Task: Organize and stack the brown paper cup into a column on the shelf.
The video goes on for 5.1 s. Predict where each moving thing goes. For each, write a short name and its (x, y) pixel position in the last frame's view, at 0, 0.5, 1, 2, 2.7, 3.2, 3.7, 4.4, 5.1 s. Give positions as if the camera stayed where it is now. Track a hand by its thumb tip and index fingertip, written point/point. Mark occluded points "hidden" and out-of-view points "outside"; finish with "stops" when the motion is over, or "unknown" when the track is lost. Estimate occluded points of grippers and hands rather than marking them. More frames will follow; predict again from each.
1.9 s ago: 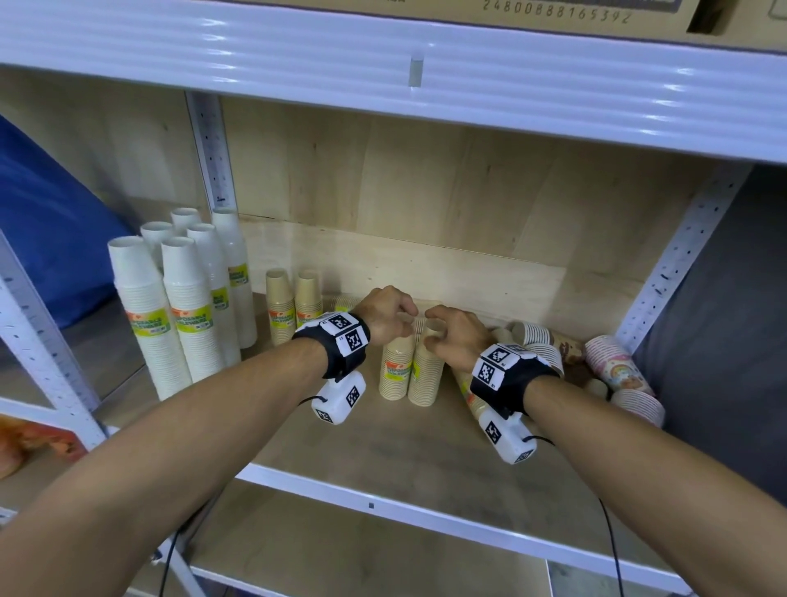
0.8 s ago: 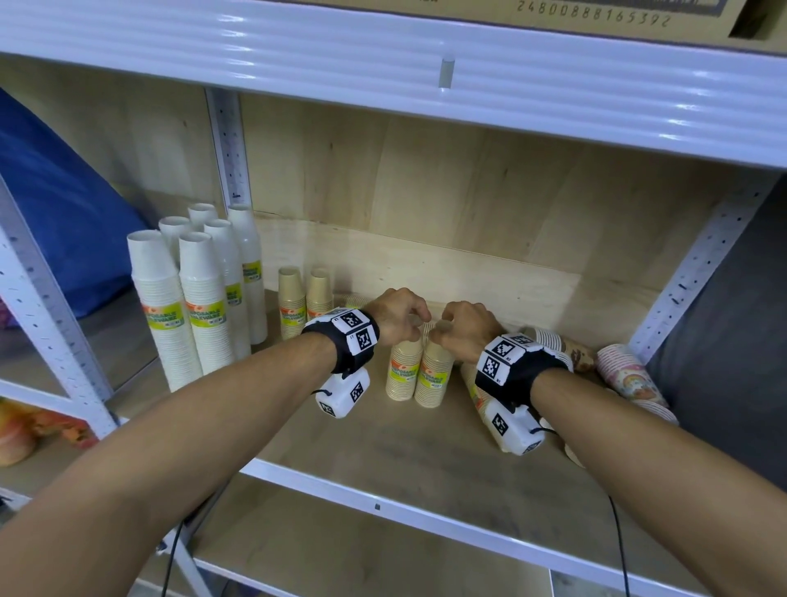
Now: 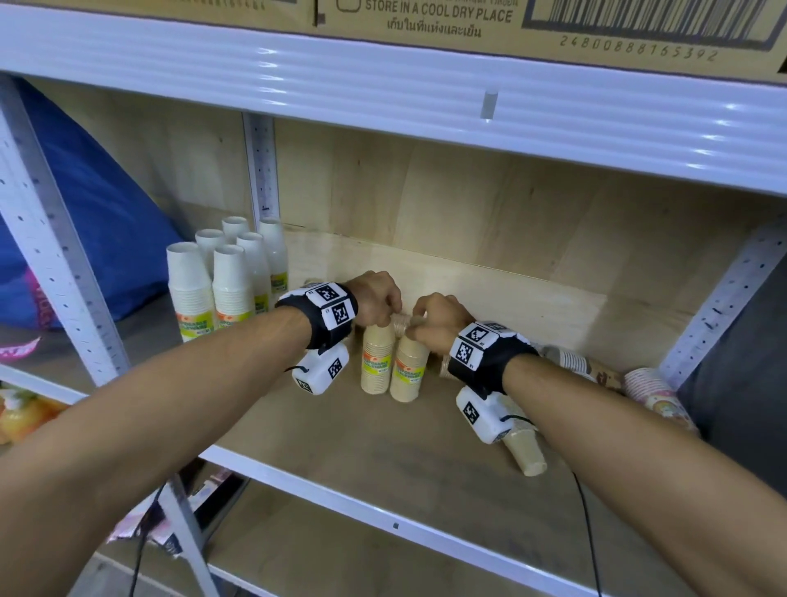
stack of brown paper cups: (378, 358) (316, 339) (304, 337) (306, 308) stops
stack of brown paper cups: (408, 367) (344, 337) (328, 331) (334, 304) stops
stack of brown paper cups: hidden hidden hidden (439, 334) (439, 334) (456, 337) (456, 338) (449, 321) (406, 367)
stack of brown paper cups: (521, 443) (521, 443) (521, 443) (521, 443) (521, 443) (501, 403) (494, 396) (490, 375) (438, 379)
left hand: (384, 317)/(399, 310) (319, 299)/(337, 296) (305, 300)/(326, 304) (361, 270)/(368, 259) (437, 323)/(444, 306) (437, 350)/(449, 327) (432, 352)/(448, 331) (442, 309)/(452, 293) (416, 343)/(431, 329)
right hand: (410, 330)/(415, 321) (354, 312)/(356, 306) (341, 309)/(340, 304) (398, 286)/(407, 274) (480, 370)/(490, 356) (497, 419)/(512, 382) (496, 436)/(517, 393) (497, 389)/(514, 378) (452, 354)/(452, 335)

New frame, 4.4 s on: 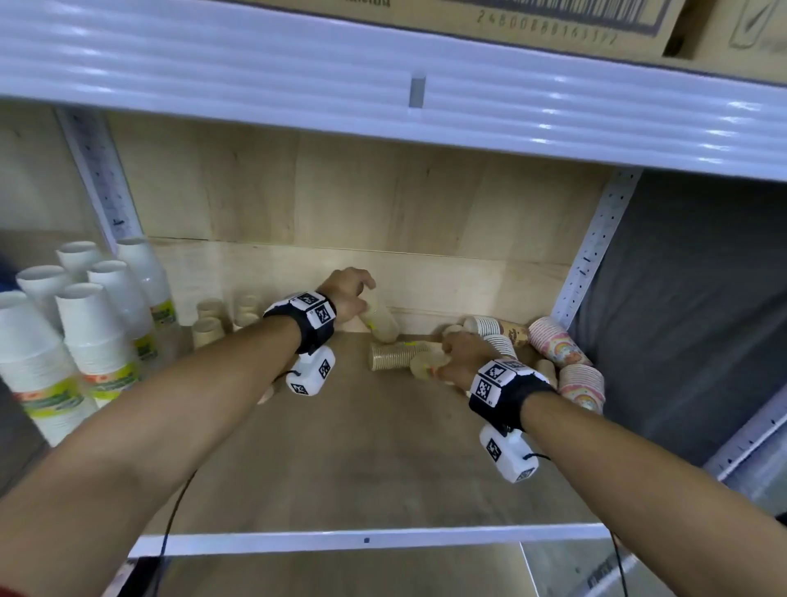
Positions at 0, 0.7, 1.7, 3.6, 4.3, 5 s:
stack of brown paper cups: (378, 319) (345, 378) (347, 379) (209, 402) (198, 375) (198, 375)
stack of brown paper cups: (432, 366) (383, 388) (379, 383) (249, 395) (249, 371) (249, 371)
left hand: (364, 305)/(371, 286) (347, 347)/(358, 328) (355, 337)/(362, 324) (208, 358)/(215, 347) (212, 308)/(208, 299) (325, 309)/(329, 284)
right hand: (434, 373)/(446, 357) (386, 350)/(380, 330) (380, 342)/(376, 336) (238, 368)/(246, 345) (277, 329)/(280, 310) (404, 335)/(402, 312)

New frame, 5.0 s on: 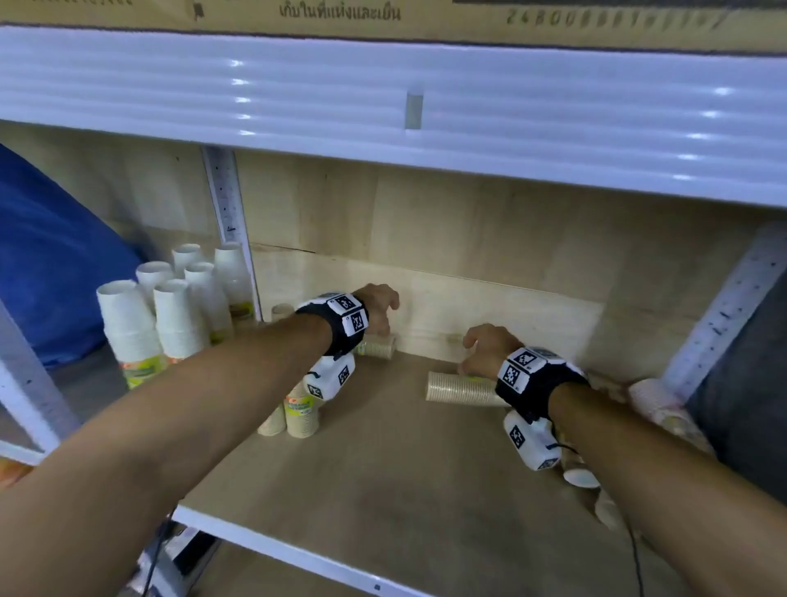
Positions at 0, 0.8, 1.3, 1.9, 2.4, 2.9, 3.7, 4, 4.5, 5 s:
stack of brown paper cups: (373, 346) (373, 342) (373, 347) (402, 340) (418, 375) (430, 416) (419, 416) (422, 401) (412, 399) (412, 402)
stack of brown paper cups: (465, 390) (457, 387) (456, 386) (456, 377) (450, 436) (451, 460) (456, 461) (459, 449) (457, 421) (445, 417)
left hand: (383, 329)/(393, 304) (385, 349)/(387, 334) (382, 351)/(392, 332) (412, 336)/(418, 331) (413, 383)/(423, 374) (435, 426)/(430, 412) (373, 411)/(385, 388) (385, 400)/(389, 379) (411, 369)/(420, 353) (424, 366)/(434, 349)
right hand: (461, 370)/(465, 344) (474, 390)/(461, 378) (478, 391)/(461, 374) (474, 381)/(462, 363) (475, 444)/(468, 422) (471, 481)/(457, 441) (496, 495)/(492, 463) (491, 460)/(488, 426) (468, 403)/(462, 374) (452, 382)/(452, 362)

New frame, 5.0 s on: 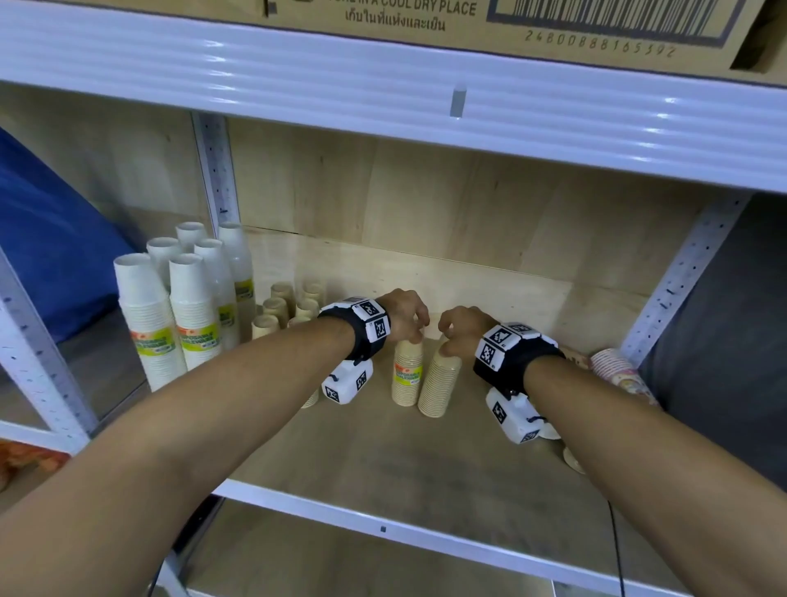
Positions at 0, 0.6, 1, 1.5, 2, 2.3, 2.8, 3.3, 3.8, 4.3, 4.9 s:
stack of brown paper cups: (407, 370) (408, 372) (409, 371) (408, 372) (406, 372) (379, 378) (293, 398) (253, 396) (251, 395) (255, 365) (255, 365)
stack of brown paper cups: (439, 380) (440, 378) (439, 377) (439, 375) (439, 379) (415, 384) (341, 403) (291, 401) (290, 398) (291, 358) (291, 358)
left hand: (419, 337)/(426, 323) (423, 340)/(429, 324) (423, 337)/(429, 322) (422, 341)/(429, 324) (417, 339)/(427, 326) (382, 337)/(393, 327) (298, 354)/(303, 343) (249, 355)/(256, 341) (244, 353)/(256, 346) (311, 295)/(315, 281) (450, 332)/(462, 312)
right hand: (444, 350)/(443, 334) (441, 348)/(452, 339) (443, 354)/(447, 334) (448, 348)/(446, 331) (431, 347)/(449, 340) (411, 347)/(429, 338) (335, 369)/(351, 356) (279, 373)/(293, 357) (272, 367)/(292, 357) (327, 339)/(339, 321) (511, 349)/(524, 334)

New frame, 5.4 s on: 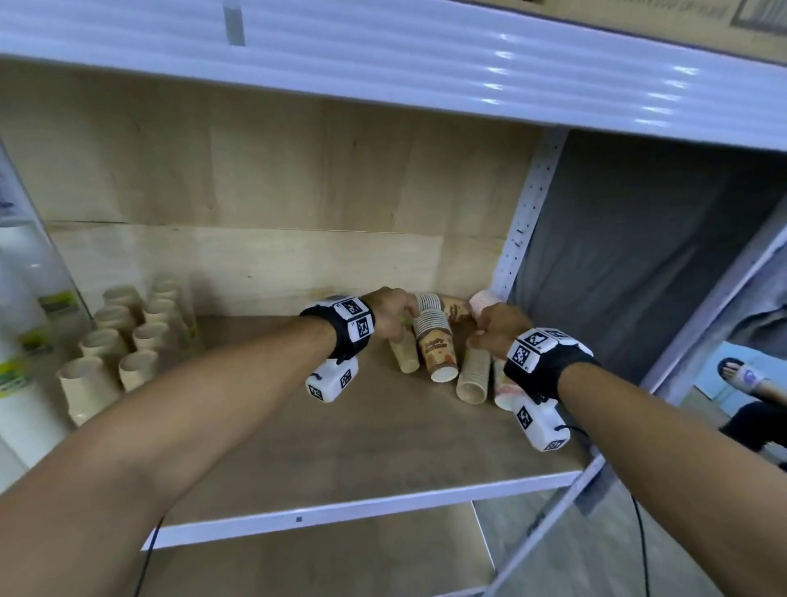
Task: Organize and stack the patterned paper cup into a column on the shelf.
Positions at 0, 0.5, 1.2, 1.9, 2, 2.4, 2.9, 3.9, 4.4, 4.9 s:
stack of brown paper cups: (405, 350) (407, 344) (409, 344) (407, 333) (410, 327) (381, 316) (348, 348) (344, 358) (344, 361) (321, 370)
stack of brown paper cups: (473, 373) (474, 365) (476, 361) (476, 344) (475, 331) (439, 304) (383, 347) (378, 362) (375, 363) (361, 376)
left hand: (401, 340)/(417, 316) (403, 357)/(416, 336) (404, 359)/(416, 335) (399, 349)/(408, 328) (404, 345)/(412, 319) (394, 316)/(386, 298) (358, 344)/(350, 322) (364, 312)/(362, 302) (362, 318)/(355, 307) (323, 327)/(337, 317)
right hand: (469, 345)/(480, 334) (463, 363)/(477, 348) (463, 363)/(482, 353) (472, 328)/(489, 332) (469, 325)/(485, 317) (425, 321)/(450, 299) (378, 364)/(400, 328) (383, 310)/(381, 303) (376, 319)/(379, 316) (356, 328)/(360, 319)

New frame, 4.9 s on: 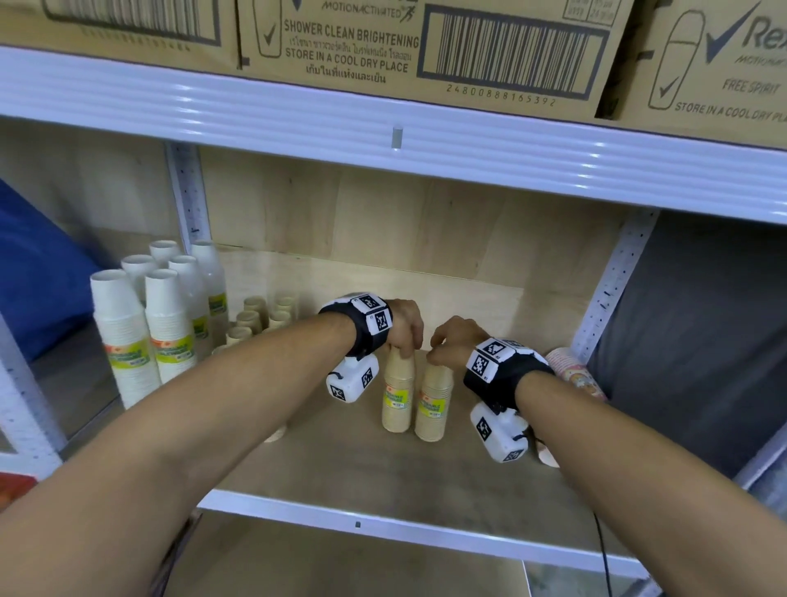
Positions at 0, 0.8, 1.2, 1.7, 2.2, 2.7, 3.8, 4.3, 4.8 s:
stack of brown paper cups: (397, 390) (238, 434) (207, 433) (202, 428) (204, 428) hidden hidden hidden hidden
stack of brown paper cups: (433, 400) (279, 446) (237, 442) (223, 438) (240, 440) (240, 440) hidden hidden hidden
stack of brown patterned paper cups: (512, 394) (512, 394) (512, 394) (512, 394) (512, 394) (512, 394) (519, 403) (521, 406) (509, 367)
stack of pink patterned paper cups: (602, 405) (602, 405) (602, 405) (602, 405) (602, 405) (602, 405) (562, 405) (564, 406) (557, 400)
left hand: (405, 353)/(417, 347) (236, 379)/(249, 369) (207, 402)/(215, 385) (192, 379)/(211, 371) (304, 324)/(317, 309) (419, 352)/(438, 328) (501, 399)/(535, 387) (506, 411)/(535, 400) (519, 378)/(519, 354)
right hand: (433, 358)/(437, 351) (287, 383)/(290, 376) (245, 390)/(254, 376) (237, 376)/(252, 362) (340, 337)/(346, 323) (489, 368)/(490, 362) (558, 437)/(587, 403) (562, 438)/(591, 403) (565, 409)/(584, 391)

